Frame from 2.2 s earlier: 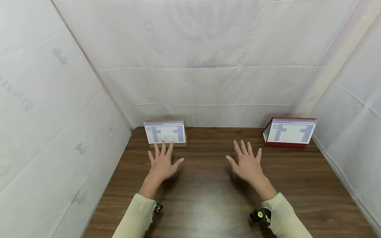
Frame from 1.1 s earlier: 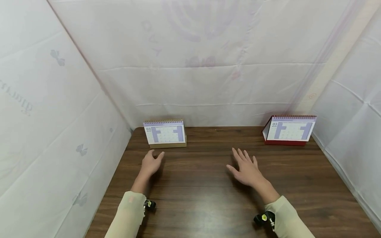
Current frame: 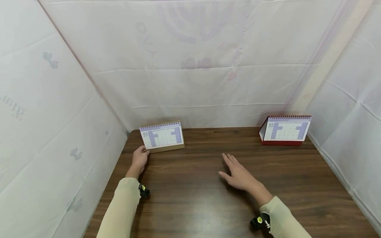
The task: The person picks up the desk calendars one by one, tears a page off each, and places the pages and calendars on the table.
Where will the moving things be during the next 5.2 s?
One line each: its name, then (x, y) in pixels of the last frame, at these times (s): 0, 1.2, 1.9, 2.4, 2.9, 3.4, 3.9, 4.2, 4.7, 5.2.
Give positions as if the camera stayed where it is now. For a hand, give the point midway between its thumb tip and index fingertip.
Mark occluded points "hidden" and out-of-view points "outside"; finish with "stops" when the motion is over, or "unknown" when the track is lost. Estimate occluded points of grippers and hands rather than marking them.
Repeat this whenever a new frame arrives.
right hand: (217, 164) (174, 147) (174, 150) (173, 152) (173, 151) (176, 146) (170, 148) stops

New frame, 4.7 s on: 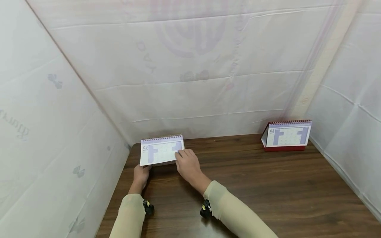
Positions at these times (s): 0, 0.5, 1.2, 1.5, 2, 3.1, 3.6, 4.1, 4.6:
March calendar page: (162, 151) (162, 146) (164, 145) (163, 144) (163, 143) (163, 141) stops

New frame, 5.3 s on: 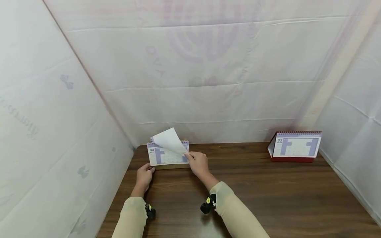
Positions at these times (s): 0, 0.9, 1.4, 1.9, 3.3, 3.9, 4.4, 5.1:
March calendar page: (170, 140) (171, 140) (172, 140) (174, 140) (179, 138) (182, 138) (182, 137) (185, 137)

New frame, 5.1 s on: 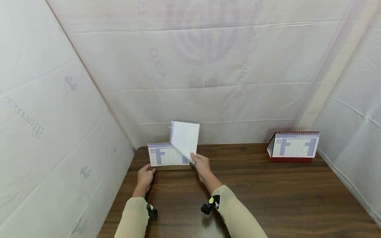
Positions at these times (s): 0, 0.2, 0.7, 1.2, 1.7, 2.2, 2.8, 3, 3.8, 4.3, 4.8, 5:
March calendar page: (185, 138) (186, 137) (188, 138) (188, 138) (192, 139) (187, 138) (172, 147) (176, 144) (192, 137) (195, 137) (198, 138) (199, 138)

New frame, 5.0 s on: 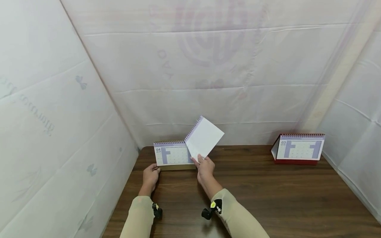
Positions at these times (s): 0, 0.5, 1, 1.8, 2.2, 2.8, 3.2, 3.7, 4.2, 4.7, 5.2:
March calendar page: (204, 138) (206, 137) (207, 135) (214, 132) (213, 132) (213, 131) (215, 133) (213, 137) stops
right hand: (193, 154) (196, 153) (199, 150) (206, 147) (206, 146) (207, 145) (206, 147) (203, 151) (202, 153) (202, 153) (206, 151)

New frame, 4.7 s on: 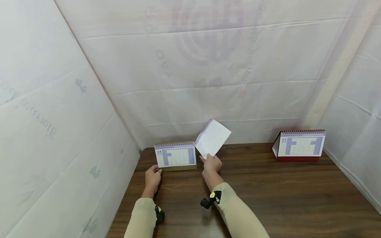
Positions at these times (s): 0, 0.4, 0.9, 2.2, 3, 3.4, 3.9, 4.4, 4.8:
March calendar page: (213, 138) (211, 137) hidden (221, 150) (220, 169) (219, 172) (217, 171) (217, 169) (216, 166)

